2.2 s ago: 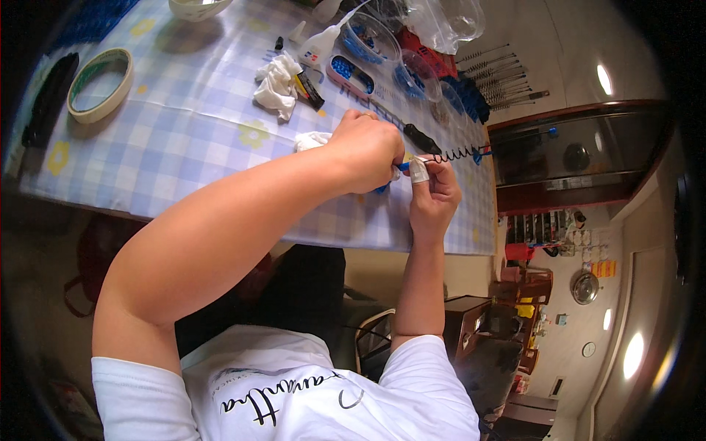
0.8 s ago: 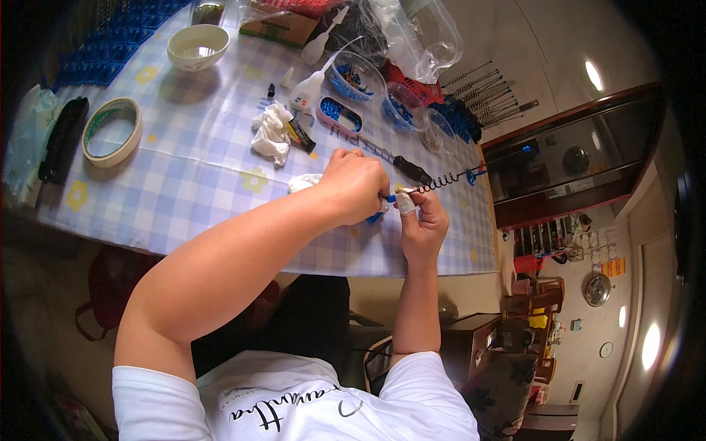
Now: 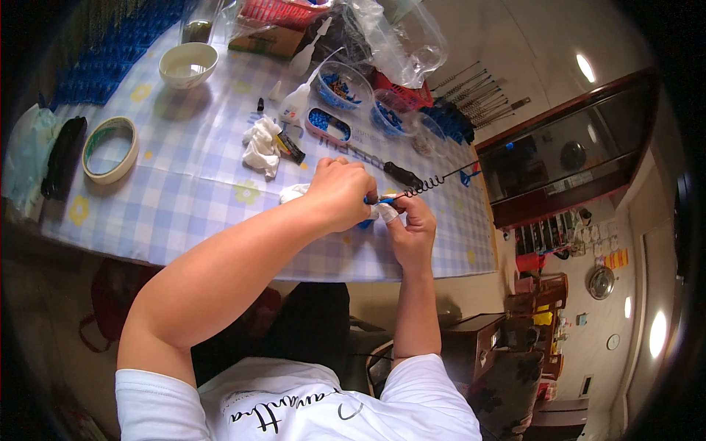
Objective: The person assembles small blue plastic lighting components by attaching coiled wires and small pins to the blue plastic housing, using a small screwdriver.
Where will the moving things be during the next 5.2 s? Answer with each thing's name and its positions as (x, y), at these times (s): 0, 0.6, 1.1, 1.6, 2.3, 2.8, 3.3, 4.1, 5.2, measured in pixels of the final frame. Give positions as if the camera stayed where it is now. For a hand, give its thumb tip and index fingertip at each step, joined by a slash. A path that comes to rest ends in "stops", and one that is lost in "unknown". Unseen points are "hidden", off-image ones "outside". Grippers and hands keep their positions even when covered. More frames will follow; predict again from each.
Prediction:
coiled wire rod with blue plastic base: (419, 187) (422, 190) (420, 189) (418, 189) (410, 190) (409, 192) (407, 192) (400, 191) (399, 192)

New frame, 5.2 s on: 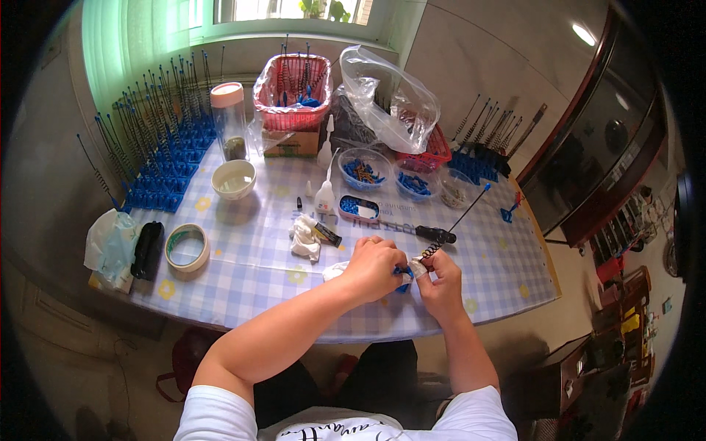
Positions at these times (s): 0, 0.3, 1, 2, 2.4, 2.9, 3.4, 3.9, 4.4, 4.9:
left hand: (397, 280)/(400, 265) (396, 279)/(399, 267) (398, 278)/(400, 269) (395, 280)/(400, 266) (414, 257)/(426, 231) (420, 248)/(432, 235) (422, 254)/(433, 236) (420, 252)/(434, 236) (418, 253)/(434, 238) (426, 251)/(432, 237)

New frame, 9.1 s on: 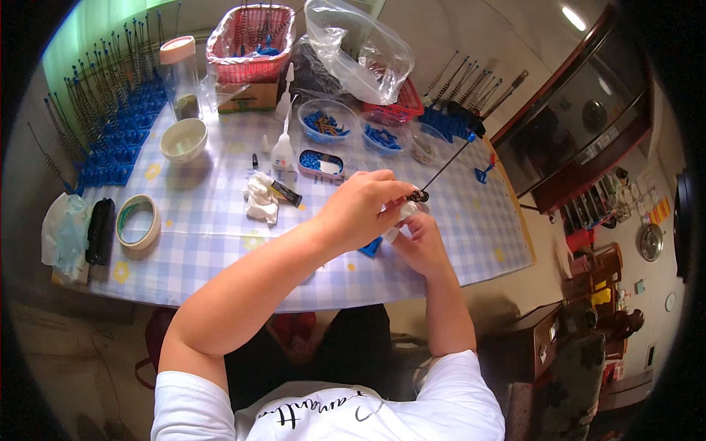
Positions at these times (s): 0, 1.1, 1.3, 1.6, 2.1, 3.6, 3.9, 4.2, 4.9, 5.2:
right hand: (381, 234)/(383, 218) (379, 238)/(382, 228) (381, 234)/(385, 223) (378, 233)/(383, 223) (380, 231)/(383, 221) (401, 221)/(403, 211) (492, 215)/(487, 210) (606, 271)/(598, 268) (446, 233)/(449, 223) (398, 241)/(398, 220)

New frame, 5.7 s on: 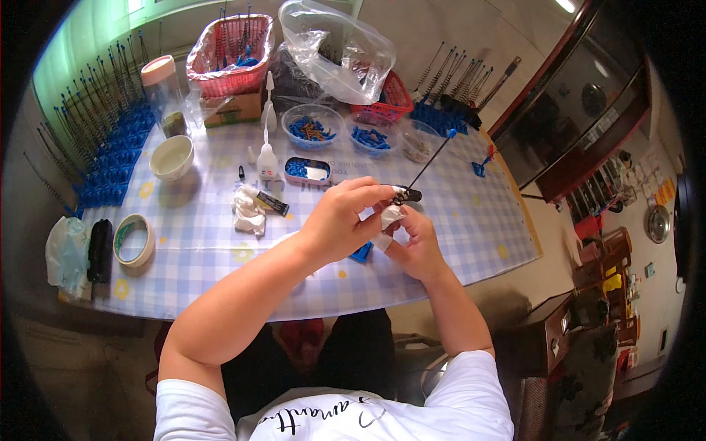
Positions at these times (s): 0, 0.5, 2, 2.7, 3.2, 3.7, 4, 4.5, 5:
left hand: (379, 215)/(393, 195) (388, 213)/(392, 194) (396, 213)/(406, 193) (391, 214)/(399, 191) (393, 215)/(401, 192) (393, 215)/(398, 192) (392, 216)/(398, 192) (395, 211)/(401, 192) (398, 210)/(402, 189)
right hand: (374, 237)/(377, 220) (373, 235)/(372, 220) (383, 230)/(383, 215) (375, 232)/(379, 216) (380, 230)/(381, 209) (381, 229)/(379, 206) (379, 229)/(379, 204) (381, 225)/(381, 210) (385, 224)/(385, 209)

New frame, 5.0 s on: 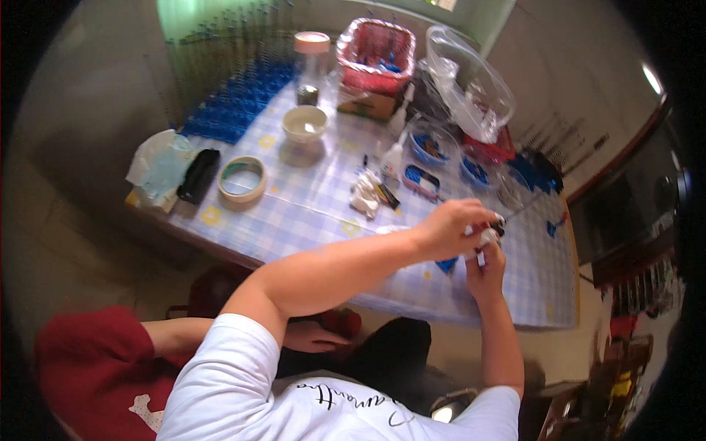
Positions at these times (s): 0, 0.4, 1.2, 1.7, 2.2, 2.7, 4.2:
coiled wire rod with blue plastic base: (494, 228) (487, 228) (481, 235) (474, 233) (492, 204) stops
left hand: (485, 235)/(493, 219) (479, 231)/(486, 216) (465, 196)/(469, 188) (461, 201)/(466, 191) (448, 209)/(453, 197) (441, 222)/(448, 207) (447, 231)/(455, 210)
right hand: (467, 246)/(471, 233) (463, 249)/(468, 242) (457, 251)/(465, 245) (449, 253)/(454, 244) (462, 224)/(461, 215) stops

